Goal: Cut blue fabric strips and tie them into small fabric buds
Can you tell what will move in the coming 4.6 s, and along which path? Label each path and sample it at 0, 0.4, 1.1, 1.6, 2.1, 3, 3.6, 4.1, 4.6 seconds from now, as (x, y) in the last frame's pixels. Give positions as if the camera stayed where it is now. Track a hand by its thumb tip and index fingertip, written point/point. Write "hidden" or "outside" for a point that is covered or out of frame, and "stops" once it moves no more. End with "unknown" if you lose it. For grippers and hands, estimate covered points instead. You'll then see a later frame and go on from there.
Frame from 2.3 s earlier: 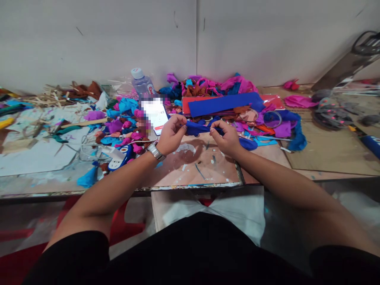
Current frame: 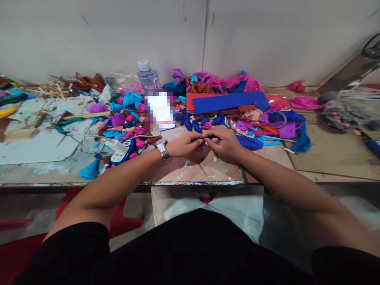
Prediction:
left hand: (230, 139)/(228, 144) (230, 138)/(229, 144) (224, 127)/(226, 125) (224, 124)/(225, 125) (227, 131)/(228, 130) (231, 138)/(230, 136) (232, 136)/(227, 144) stops
right hand: (231, 138)/(229, 136) (231, 137)/(229, 137) (232, 133)/(230, 127) (233, 132)/(229, 130) (232, 132)/(230, 130) (231, 134)/(230, 134) stops

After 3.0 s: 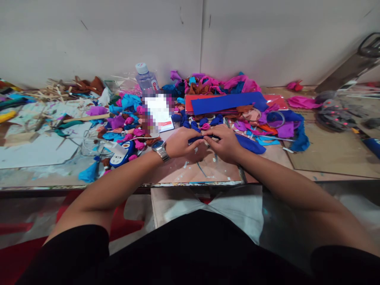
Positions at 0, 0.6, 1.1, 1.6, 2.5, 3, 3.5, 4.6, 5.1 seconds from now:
left hand: (230, 139)/(229, 137) (230, 136)/(226, 144) (232, 138)/(228, 144) (233, 136)/(226, 143) (232, 135)/(227, 141) (230, 136)/(227, 141) (229, 138)/(228, 139) (230, 139)/(227, 143) (231, 135)/(229, 145)

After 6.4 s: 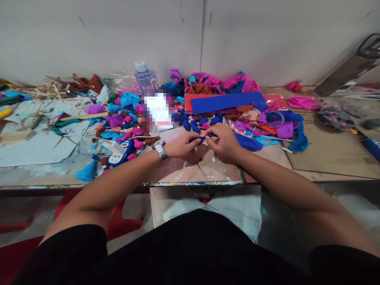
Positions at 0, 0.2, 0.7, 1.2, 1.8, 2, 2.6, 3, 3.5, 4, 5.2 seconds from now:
left hand: (228, 138)/(225, 144) (229, 139)/(226, 145) (231, 133)/(229, 144) (230, 132)/(226, 142) (229, 138)/(225, 143) (228, 137)/(226, 141) (229, 135)/(225, 140) (230, 134)/(226, 140) (231, 135)/(225, 141) (229, 133)/(228, 135) (228, 135)/(229, 134)

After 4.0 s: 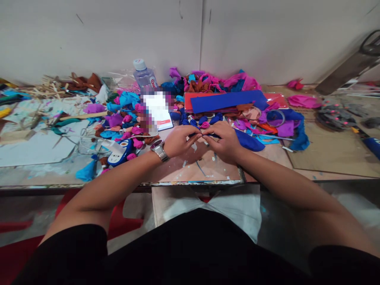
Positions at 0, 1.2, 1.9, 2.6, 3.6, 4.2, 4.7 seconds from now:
left hand: (228, 133)/(227, 134) (228, 134)/(228, 133) (227, 134)/(227, 133) (228, 136)/(227, 135) (227, 135)/(228, 135) (227, 137)/(227, 137) (230, 138)/(226, 142)

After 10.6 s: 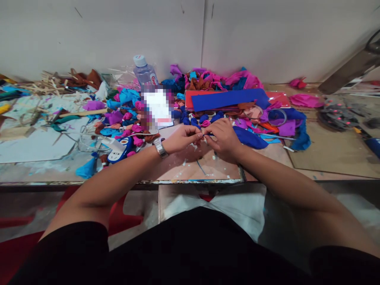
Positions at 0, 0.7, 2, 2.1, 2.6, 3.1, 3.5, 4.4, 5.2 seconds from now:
left hand: (233, 133)/(226, 140) (231, 129)/(227, 142) (228, 138)/(227, 140) (227, 137)/(227, 139) (230, 136)/(230, 130) (229, 134)/(227, 132) (230, 130)/(225, 138) stops

